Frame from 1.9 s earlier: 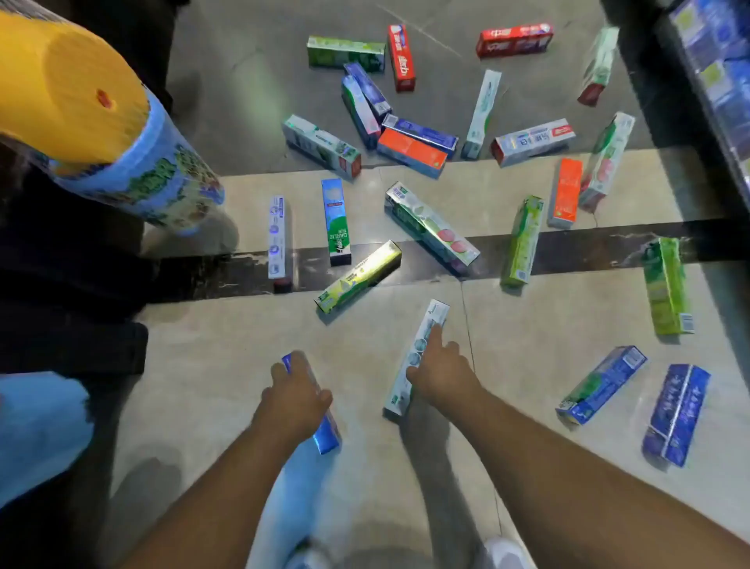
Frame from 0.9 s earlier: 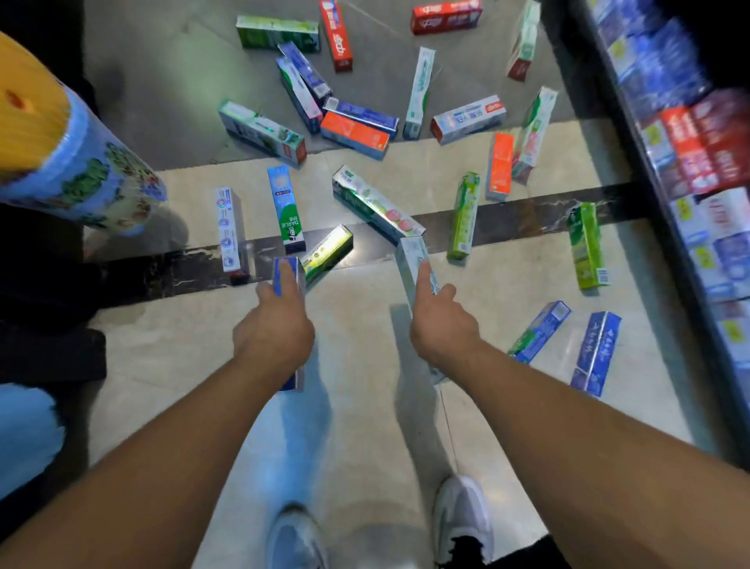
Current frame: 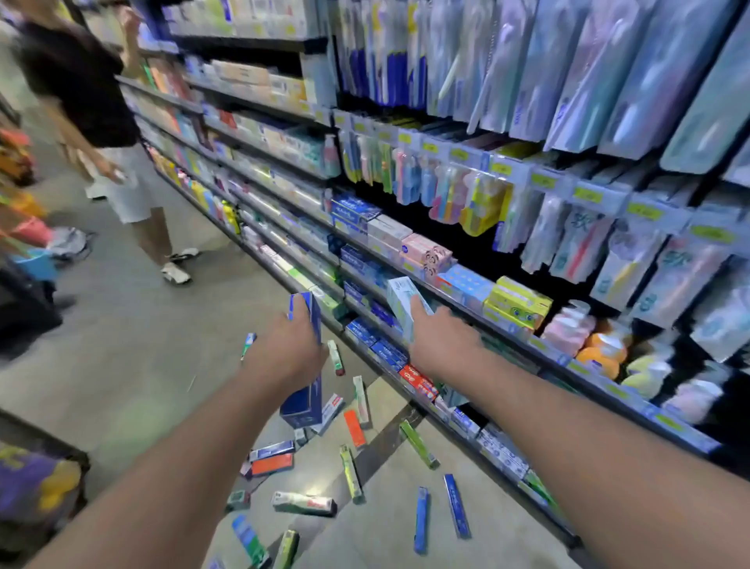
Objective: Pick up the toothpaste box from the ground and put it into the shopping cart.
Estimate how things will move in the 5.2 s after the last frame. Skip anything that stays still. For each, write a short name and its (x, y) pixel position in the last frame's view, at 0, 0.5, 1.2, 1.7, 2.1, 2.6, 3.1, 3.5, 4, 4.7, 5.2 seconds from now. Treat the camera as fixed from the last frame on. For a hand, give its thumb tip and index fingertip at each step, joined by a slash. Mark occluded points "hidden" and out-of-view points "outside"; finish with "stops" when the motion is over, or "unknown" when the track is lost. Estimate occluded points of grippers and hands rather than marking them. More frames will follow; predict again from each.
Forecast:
dark blue toothpaste box: (304, 360) (523, 355) hidden hidden hidden outside outside outside outside outside outside
pale teal and white toothpaste box: (422, 334) (741, 446) hidden hidden hidden hidden outside outside outside outside outside
left hand: (318, 344)/(299, 316) (553, 343)/(548, 292) unknown
right hand: (419, 340)/(418, 290) (739, 435)/outside unknown

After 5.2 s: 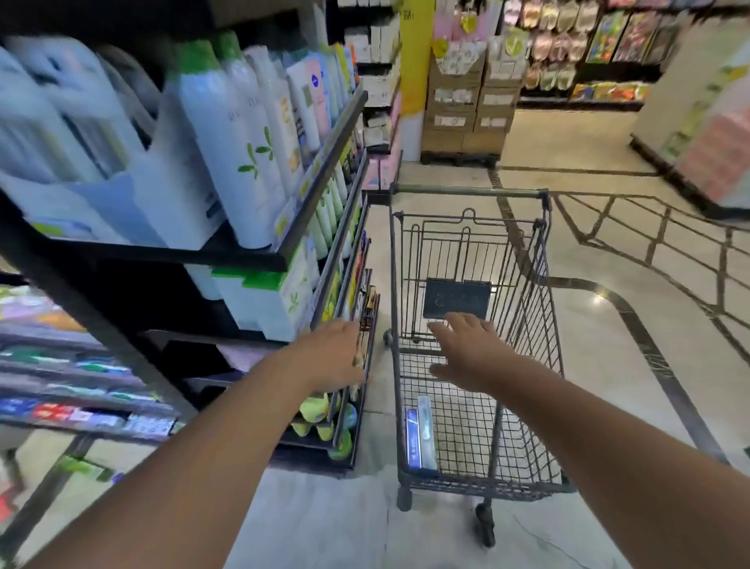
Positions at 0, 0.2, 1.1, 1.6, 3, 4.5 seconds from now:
bright blue toothpaste box with green leaf: (88, 536) (88, 536) (88, 536) (88, 536) (89, 529) outside
dark blue toothpaste box: (129, 497) (129, 497) (129, 497) (129, 497) (125, 498) outside
left hand: (366, 370)/(356, 322) (224, 449)/(216, 404) outside outside (81, 535)/(77, 513) outside
right hand: (430, 366)/(431, 320) (319, 431)/(321, 374) outside outside (121, 505)/(117, 479) outside

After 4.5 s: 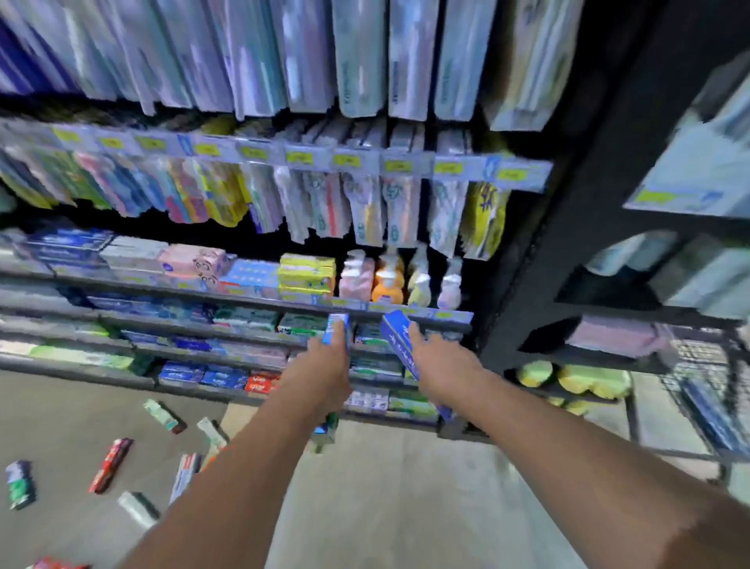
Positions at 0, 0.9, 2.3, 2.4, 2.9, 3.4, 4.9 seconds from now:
bright blue toothpaste box with green leaf: (330, 378) outside outside outside (729, 425) (726, 423) outside
dark blue toothpaste box: (417, 364) outside outside outside outside (743, 431) outside
left hand: (335, 371)/(336, 319) outside outside outside outside/(746, 388) outside/(749, 393) outside
right hand: (427, 369)/(415, 315) outside outside outside outside outside outside

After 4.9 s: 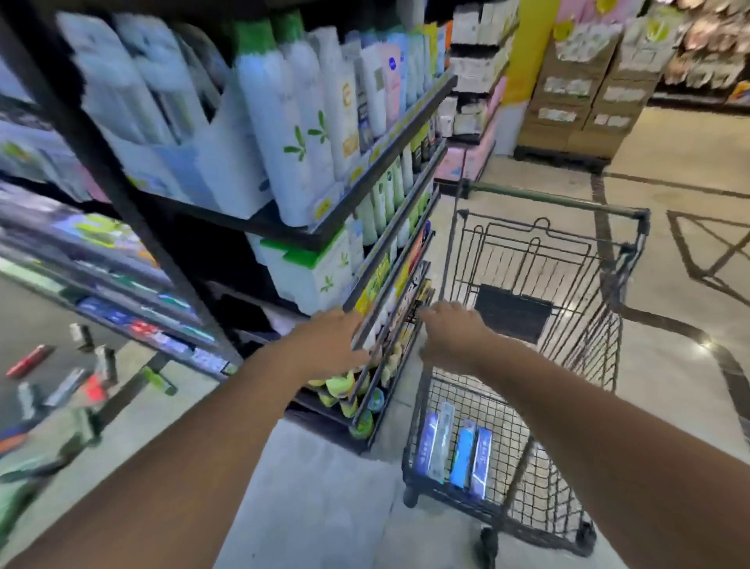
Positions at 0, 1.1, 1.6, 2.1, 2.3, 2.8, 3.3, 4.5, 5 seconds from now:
white and green toothpaste box with pink end: hidden (29, 469) (29, 469) (29, 469) (29, 469) (29, 469) (24, 469) outside outside
left hand: (369, 354)/(360, 315) outside outside outside outside outside outside outside outside
right hand: (421, 349)/(421, 310) outside outside outside outside outside (12, 478)/(13, 463) outside outside

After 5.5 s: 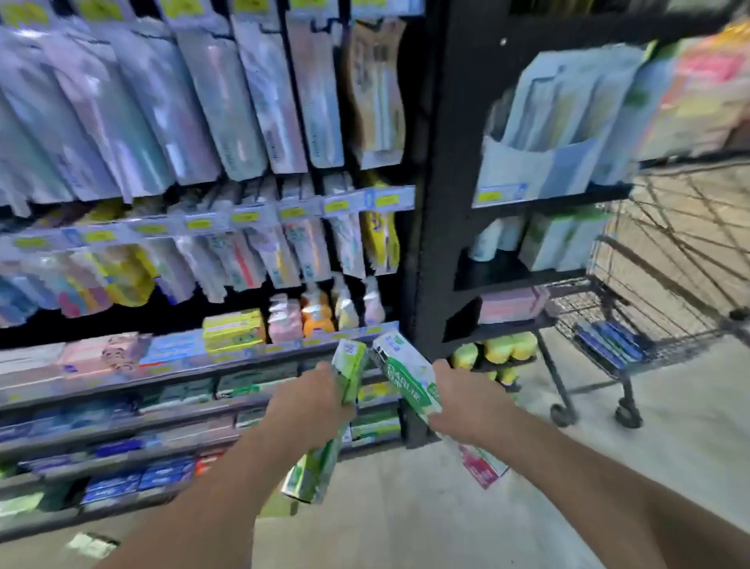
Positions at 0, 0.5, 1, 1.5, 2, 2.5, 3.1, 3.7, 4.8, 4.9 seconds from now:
shiny lime green toothpaste box: (327, 420) (636, 348) (705, 282) (673, 266) (650, 324) (642, 342) (695, 283) hidden hidden hidden
white and green toothpaste box with pink end: (439, 407) outside outside (735, 268) (666, 312) (643, 336) (707, 282) hidden hidden hidden
left hand: (353, 405)/(328, 388) (674, 341)/(630, 312) (735, 274)/(705, 265) (682, 258)/(663, 257) (660, 314)/(646, 319) (638, 336)/(632, 337) (655, 248)/(634, 249) (686, 319)/(654, 322) outside outside
right hand: (433, 412)/(441, 381) outside outside (730, 269)/(734, 265) (672, 317)/(669, 314) (656, 341)/(649, 337) (682, 264)/(664, 256) (692, 298)/(662, 283) outside/(344, 567) outside

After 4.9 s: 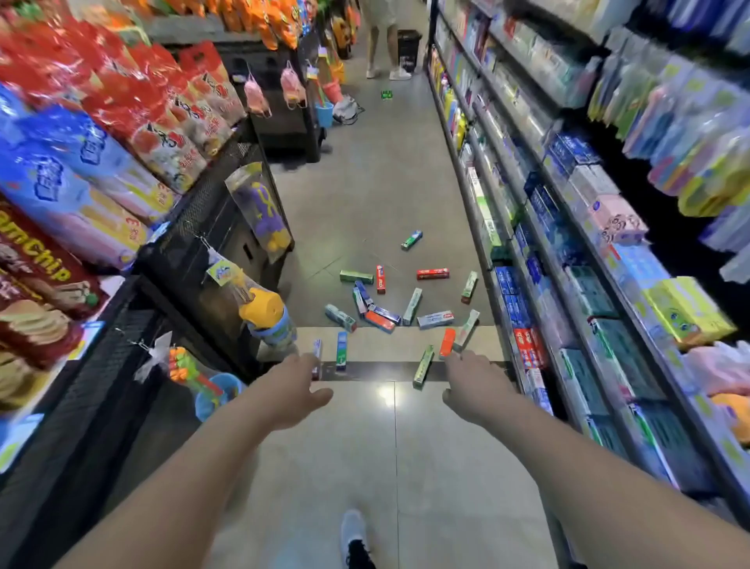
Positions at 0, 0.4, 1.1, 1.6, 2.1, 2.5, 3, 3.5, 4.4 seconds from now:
white toothpaste box with blue circles: (316, 358) (316, 358) (316, 358) (316, 358) (316, 357) (318, 334) (323, 227) (379, 177) outside
blue and green Darlie toothpaste box: (341, 351) (341, 351) (341, 351) (341, 351) (341, 349) (349, 328) (377, 235) (443, 206) outside
left hand: (332, 392)/(317, 366) (303, 293)/(295, 284) (317, 259)/(311, 252) (320, 335)/(315, 325) (320, 353)/(310, 337) (320, 329)/(317, 322) (329, 226)/(325, 216) (390, 182)/(391, 169) outside
right hand: (447, 387)/(451, 368) (394, 296)/(399, 287) (362, 252)/(360, 246) (344, 327)/(347, 320) (337, 351)/(348, 340) (343, 329)/(351, 323) (371, 230)/(380, 233) (436, 197)/(451, 201) outside

